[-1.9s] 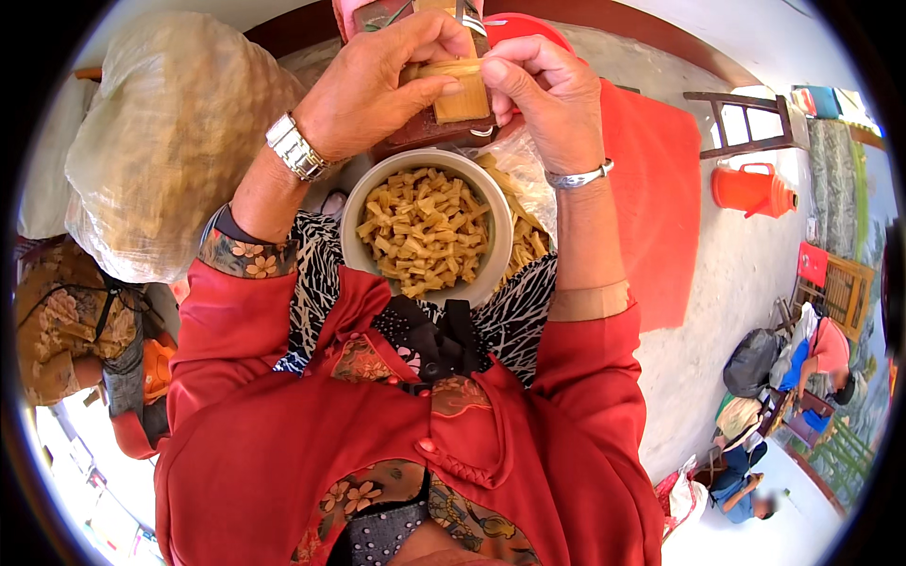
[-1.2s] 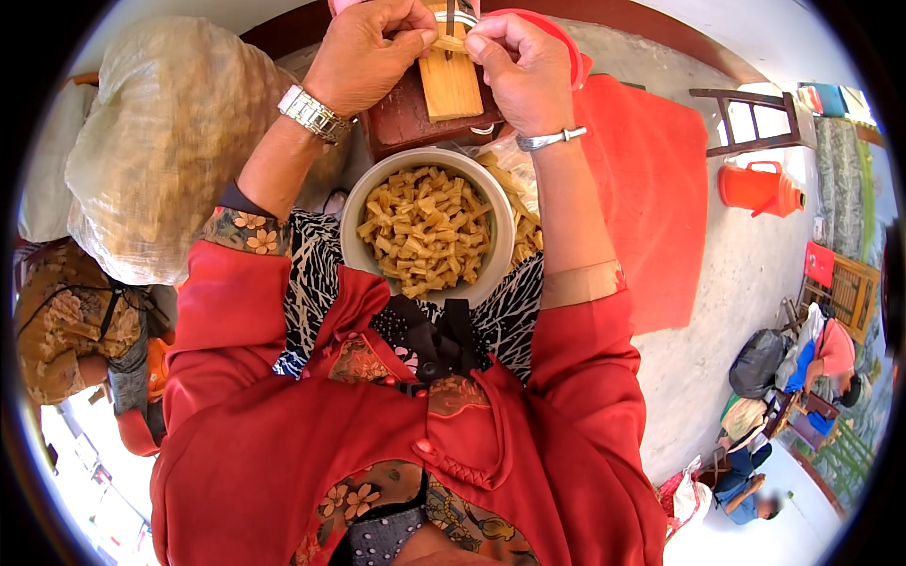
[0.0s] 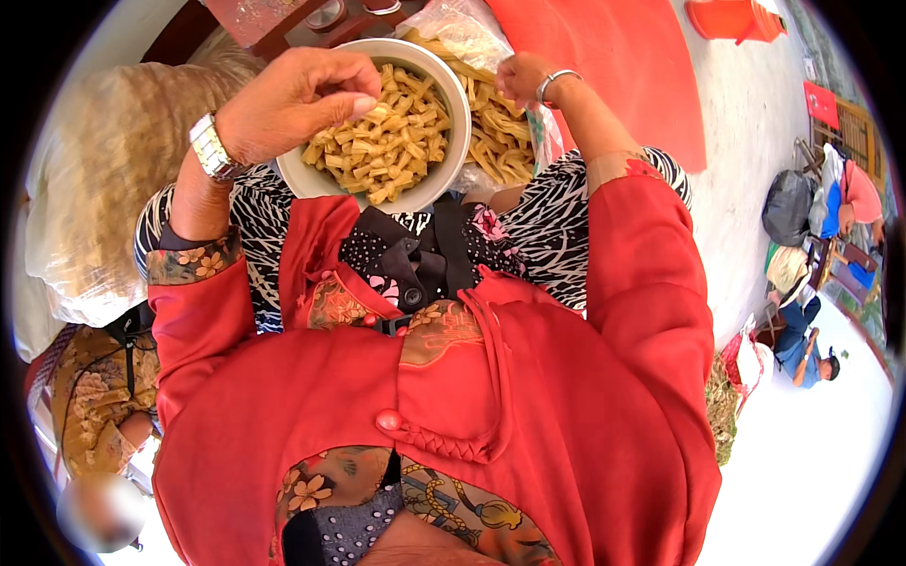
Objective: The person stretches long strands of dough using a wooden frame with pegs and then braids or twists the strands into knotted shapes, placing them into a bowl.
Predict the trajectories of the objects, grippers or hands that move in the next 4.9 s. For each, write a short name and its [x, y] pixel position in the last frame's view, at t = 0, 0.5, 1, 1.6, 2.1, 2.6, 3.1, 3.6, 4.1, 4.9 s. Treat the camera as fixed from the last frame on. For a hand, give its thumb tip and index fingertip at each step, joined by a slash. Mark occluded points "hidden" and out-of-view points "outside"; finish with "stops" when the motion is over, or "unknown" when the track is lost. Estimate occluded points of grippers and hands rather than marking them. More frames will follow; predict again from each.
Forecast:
long yellow dough strand: hidden hidden hidden [508, 144] [399, 103] [418, 221] [173, 160] [362, 199] [370, 204] [395, 196]
left hand: [370, 102]/[369, 102] [367, 118]/[363, 102] [373, 116]/[374, 87] [395, 110]/[410, 75] [445, 123]/[461, 114] [279, 126]/[289, 54] [361, 166]/[405, 196] [331, 167]/[341, 176] [344, 175]/[350, 153] [376, 155]/[390, 133]
right hand: [506, 80]/[504, 86] [505, 139]/[498, 142] [471, 166]/[465, 160] [488, 120]/[477, 126] [456, 123]/[409, 106] outside/[289, 159] [247, 275]/[275, 292] [378, 146]/[366, 168] [367, 168]/[377, 181] [394, 136]/[396, 132]

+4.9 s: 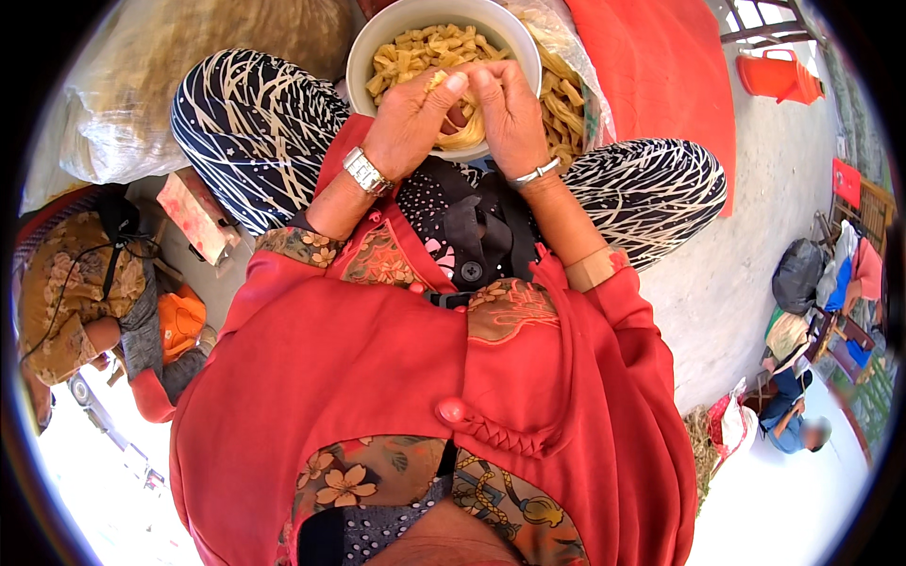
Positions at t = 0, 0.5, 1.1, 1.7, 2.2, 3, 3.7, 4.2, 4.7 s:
long yellow dough strand: [462, 134] [482, 112] [462, 90] outside outside [534, 89] [443, 117] [461, 109] [455, 153]
left hand: [459, 84]/[471, 77] [419, 56]/[471, 85] [447, 69]/[448, 75] outside outside [465, 62]/[489, 87] [444, 81]/[448, 74] [485, 114]/[494, 58] [439, 68]/[491, 98]
right hand: [482, 71]/[477, 77] [560, 93]/[541, 123] [469, 108]/[470, 112] outside outside [372, 188]/[374, 184] [472, 83]/[467, 110] [491, 94]/[477, 112] [499, 94]/[481, 76]

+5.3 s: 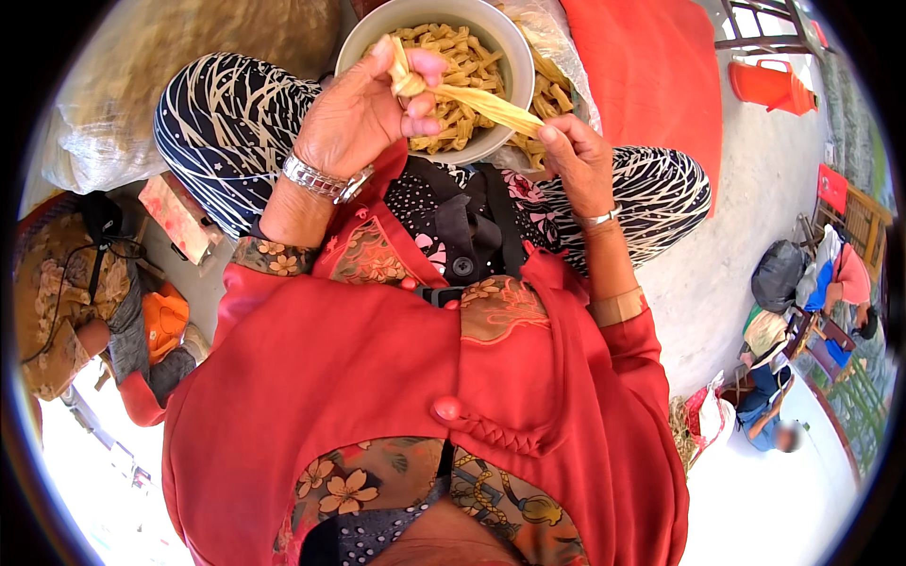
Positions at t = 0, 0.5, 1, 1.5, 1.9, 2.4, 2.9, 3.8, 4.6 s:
long yellow dough strand: [484, 103] [436, 113] outside outside outside [511, 73] [437, 60] [471, 124] [448, 119]
left hand: [383, 43]/[439, 70] [430, 83]/[431, 90] outside unknown
right hand: [546, 127]/[540, 141] [455, 121]/[456, 129] outside outside outside [341, 185]/[359, 166] [447, 65]/[443, 91] [505, 87]/[458, 102] [515, 105]/[501, 99]

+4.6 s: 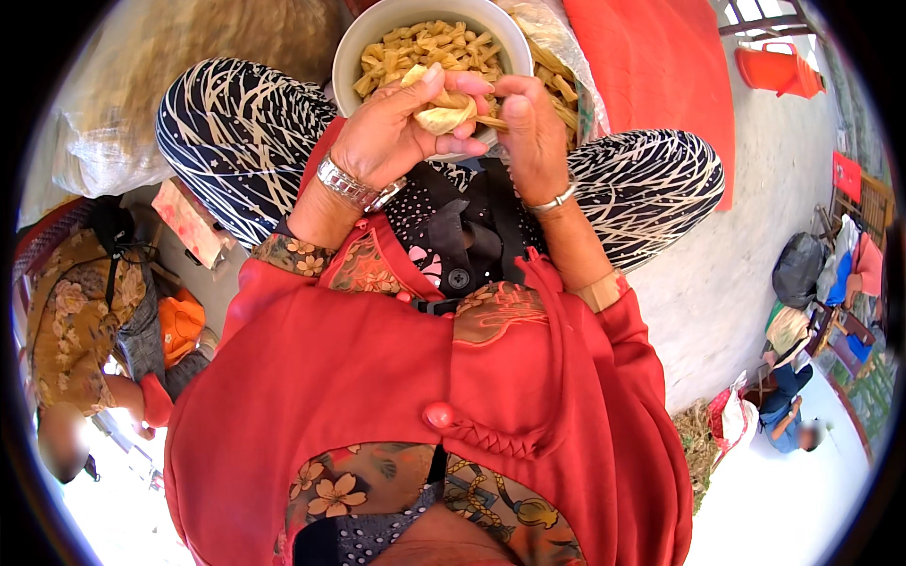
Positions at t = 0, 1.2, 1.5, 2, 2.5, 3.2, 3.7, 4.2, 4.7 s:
long yellow dough strand: [444, 115] [430, 92] [443, 103] [420, 82] hidden outside [469, 89] [378, 108] [424, 102]
left hand: [433, 66]/[482, 87] [359, 39]/[415, 52] [413, 62]/[431, 78] [373, 41]/[380, 42] unknown
right hand: [512, 95]/[499, 92] [479, 133]/[491, 148] [480, 131]/[483, 146] [470, 109]/[483, 128] unknown

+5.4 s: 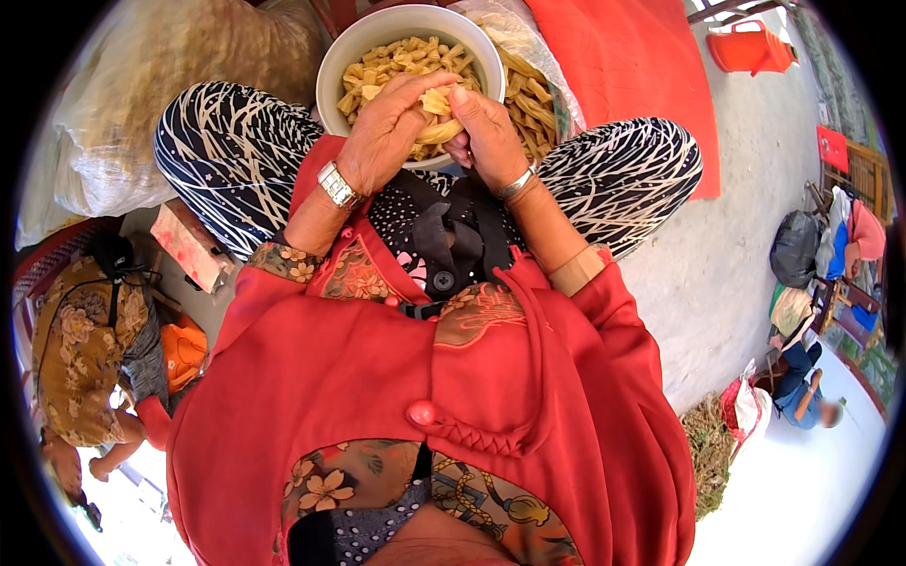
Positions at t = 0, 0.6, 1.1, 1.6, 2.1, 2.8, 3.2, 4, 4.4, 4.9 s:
long yellow dough strand: [439, 120] [430, 117] [436, 102] [402, 94] outside outside outside [357, 121] [369, 131] [392, 119]
left hand: [432, 99]/[448, 78] [401, 72]/[449, 91] [384, 64]/[427, 83] [361, 62]/[366, 65] outside [384, 59]/[379, 64] [450, 68]/[485, 113] [336, 85]/[346, 99] [365, 112]/[363, 100] [392, 115]/[404, 63]
right hand: [459, 92]/[443, 126] [468, 90]/[456, 87] [470, 117]/[475, 121] [440, 104]/[451, 120] outside outside [386, 19]/[386, 27] [374, 45]/[378, 65] [376, 95]/[390, 119] [412, 85]/[405, 114]

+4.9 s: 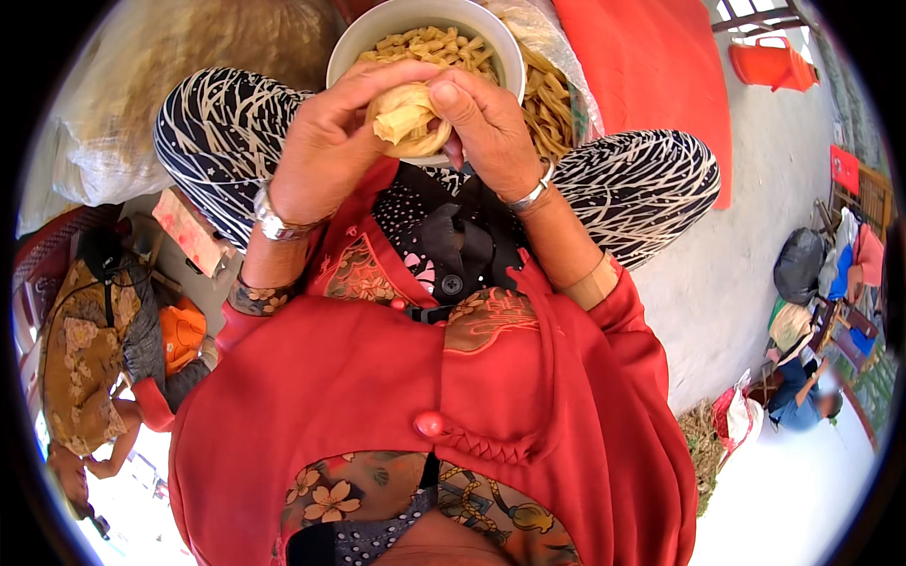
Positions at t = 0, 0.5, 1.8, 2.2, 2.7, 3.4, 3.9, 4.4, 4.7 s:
long yellow dough strand: [409, 122] [414, 140] outside outside [343, 53] [394, 113] [396, 123] [423, 120] [419, 128]
left hand: [409, 119]/[425, 61] [381, 74]/[442, 86] outside outside [402, 73]/[406, 87] [381, 77]/[394, 53] [392, 84]/[388, 77] [416, 118]/[441, 68] [422, 99]/[435, 73]
right hand: [433, 87]/[422, 116] [448, 78]/[444, 80] outside outside [380, 59]/[382, 69] [434, 51]/[436, 79] [407, 79]/[410, 109] [444, 86]/[432, 108] [438, 86]/[426, 98]

